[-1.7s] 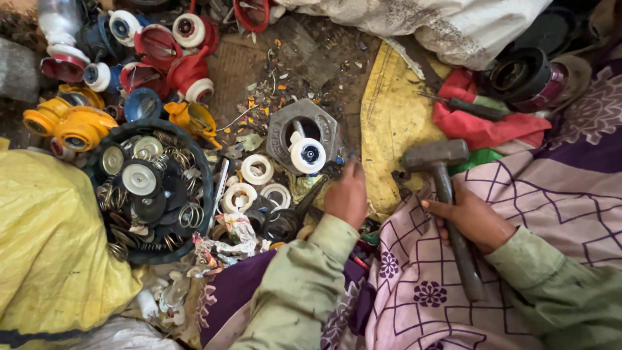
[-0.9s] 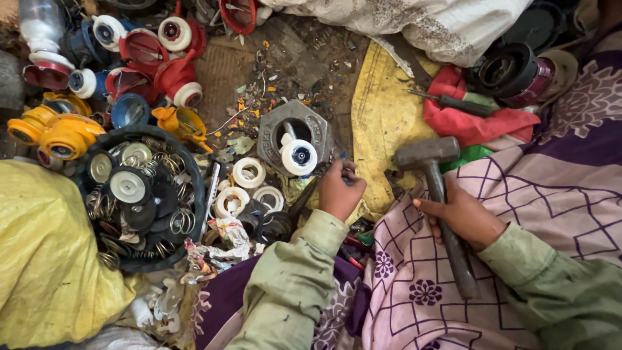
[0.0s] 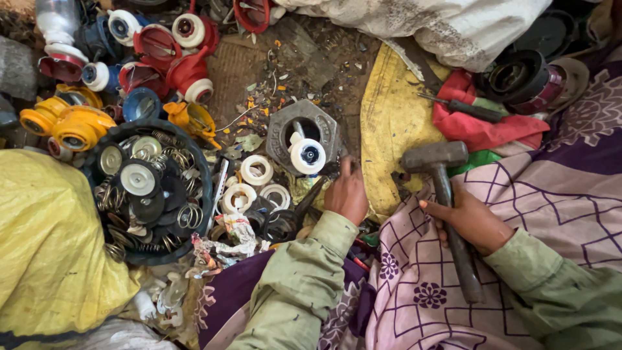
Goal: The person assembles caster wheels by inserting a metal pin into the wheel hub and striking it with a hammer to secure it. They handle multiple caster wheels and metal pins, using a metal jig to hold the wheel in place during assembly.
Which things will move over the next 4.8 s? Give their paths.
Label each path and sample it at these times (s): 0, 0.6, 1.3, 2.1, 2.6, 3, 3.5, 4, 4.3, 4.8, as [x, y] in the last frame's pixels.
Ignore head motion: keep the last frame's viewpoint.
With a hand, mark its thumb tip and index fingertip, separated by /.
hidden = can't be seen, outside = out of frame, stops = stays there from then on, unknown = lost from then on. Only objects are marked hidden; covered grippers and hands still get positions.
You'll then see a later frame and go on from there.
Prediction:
metal hammer: [446, 196] [446, 194] [451, 195] [385, 228] stops
small blue scrap fragments: hidden hidden hidden [211, 209] [217, 183] [236, 180] [251, 182] [239, 184] stops
left hand: [356, 187]/[356, 167] [250, 132]/[251, 127] [238, 137]/[240, 142] [187, 192]/[195, 189] [205, 163]/[217, 161] [229, 156]/[243, 157] [224, 150]/[251, 150] [221, 160]/[237, 161] [218, 160]/[233, 160] [222, 160]/[238, 159]
right hand: [421, 205]/[431, 200] [422, 204]/[435, 203] [428, 207]/[439, 203] outside/[222, 335] [293, 153]/[282, 115] [365, 42]/[362, 28] [318, 89]/[330, 67] [383, 53]/[376, 14] [380, 45]/[373, 5] [362, 70]/[365, 63]

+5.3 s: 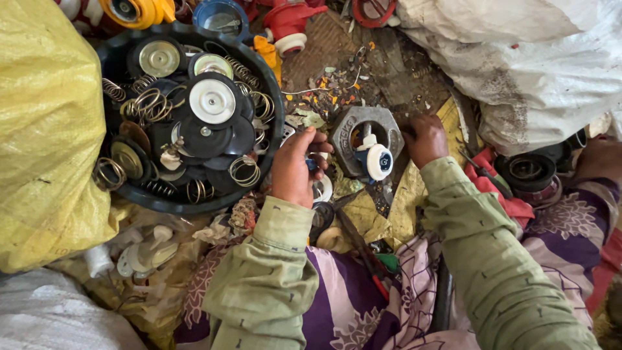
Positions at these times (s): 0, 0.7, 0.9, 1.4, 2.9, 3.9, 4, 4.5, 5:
left hand: [308, 130]/[319, 138] [302, 121]/[327, 143] [306, 121]/[321, 147] [314, 127]/[318, 147] [311, 125]/[330, 156] [315, 132]/[323, 149] stops
right hand: [404, 134]/[406, 127] [427, 152]/[430, 137] [425, 159]/[429, 146] [394, 212]/[392, 207] [435, 175]/[439, 155] [419, 219]/[420, 209] [405, 215]/[405, 209] [384, 209]/[386, 206] [408, 198]/[408, 193]

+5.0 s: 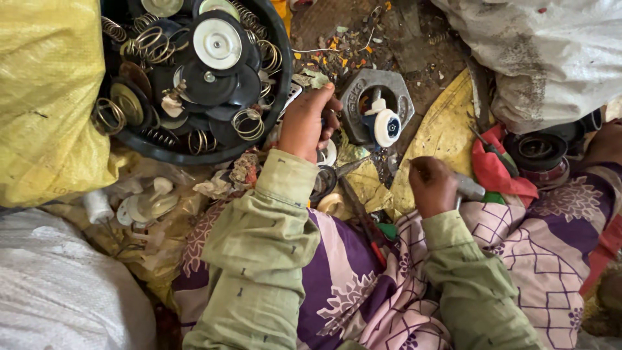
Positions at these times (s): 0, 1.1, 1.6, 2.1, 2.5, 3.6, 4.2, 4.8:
left hand: [328, 86]/[334, 107] [326, 82]/[339, 115] [328, 85]/[334, 111] [346, 106]/[342, 97] [332, 91]/[335, 99] [332, 87]/[337, 97] [324, 85]/[329, 112] [324, 84]/[319, 115]
right hand: [413, 168]/[414, 163] [413, 154]/[417, 141] [392, 186]/[392, 178] [399, 175]/[400, 172] [387, 184]/[391, 179] [400, 164]/[399, 159] [429, 124]/[434, 118] [371, 167]/[378, 165]

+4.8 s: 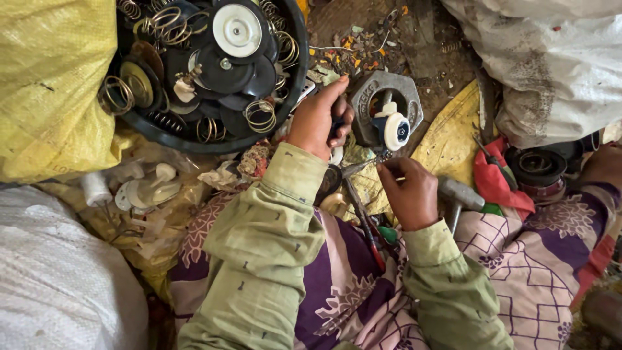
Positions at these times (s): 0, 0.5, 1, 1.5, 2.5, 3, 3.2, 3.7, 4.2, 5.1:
metal hammer: [454, 216] [454, 216] [454, 216] [454, 216] [454, 216] [454, 216] [454, 216] [454, 216] [454, 216] [597, 302]
small blue scrap fragments: [337, 122] [340, 128] [342, 130] [339, 128] [337, 124] [332, 116] [334, 117] [346, 124] [152, 212] hidden
left hand: [342, 79]/[334, 110] [346, 72]/[349, 116] [337, 67]/[353, 115] [336, 65]/[363, 112] [331, 64]/[370, 99] [333, 74]/[349, 95] [332, 76]/[349, 92] [319, 80]/[361, 91] [136, 193]/[137, 179] [444, 152]/[440, 124]
right hand: [380, 167]/[386, 165] [394, 155]/[401, 149] [362, 128]/[372, 117] [372, 119]/[380, 118] [395, 132]/[389, 129] [417, 147]/[428, 139] [414, 153]/[422, 149] [495, 236]/[490, 233] [512, 216]/[502, 218] [501, 220]/[495, 217]

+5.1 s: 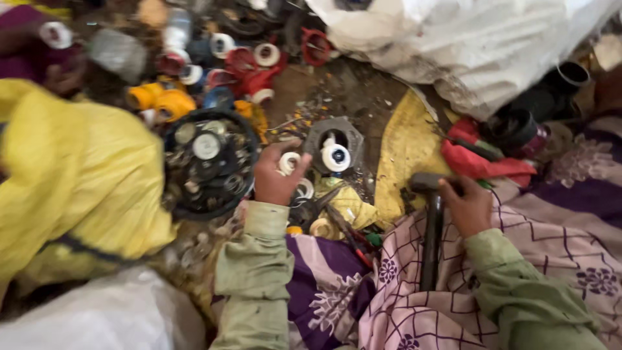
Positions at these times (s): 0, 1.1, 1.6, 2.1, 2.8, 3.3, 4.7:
metal hammer: [433, 216] [427, 215] [426, 212] [426, 210] [416, 191] stops
blue and white wheel-like part: [334, 157] [323, 146] [309, 155] [313, 157] [378, 193] [396, 208] [399, 214]
left hand: [305, 159]/[293, 145] [329, 155]/[308, 126] [286, 139]/[305, 139] [291, 137]/[308, 137] [376, 201]/[372, 165] [377, 200]/[380, 186] [370, 202]/[374, 187]
right hand: [441, 183]/[446, 182] [416, 209]/[430, 200] [410, 207]/[429, 195] [409, 208]/[427, 196] [400, 194]/[401, 168] [392, 209]/[393, 181] [396, 218]/[394, 183]

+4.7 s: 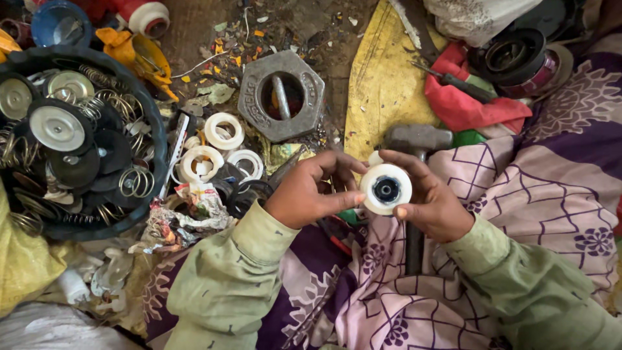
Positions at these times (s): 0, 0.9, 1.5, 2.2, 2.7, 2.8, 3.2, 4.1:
blue and white wheel-like part: [386, 188] [356, 175] [356, 184] [361, 193] [360, 198] stops
left hand: [360, 200]/[363, 174] [345, 204]/[349, 159] [336, 203]/[357, 172] [344, 196]/[357, 172] [349, 202]/[359, 181] [350, 204]/[359, 181] [362, 202]/[372, 186] [358, 197]/[368, 185]
right hand: [395, 213]/[384, 154] [428, 172]/[398, 142] [423, 173]/[396, 151] [388, 194]/[383, 178] [368, 218]/[369, 204] [369, 218]/[369, 207] [375, 214]/[377, 202] [371, 226]/[374, 196]

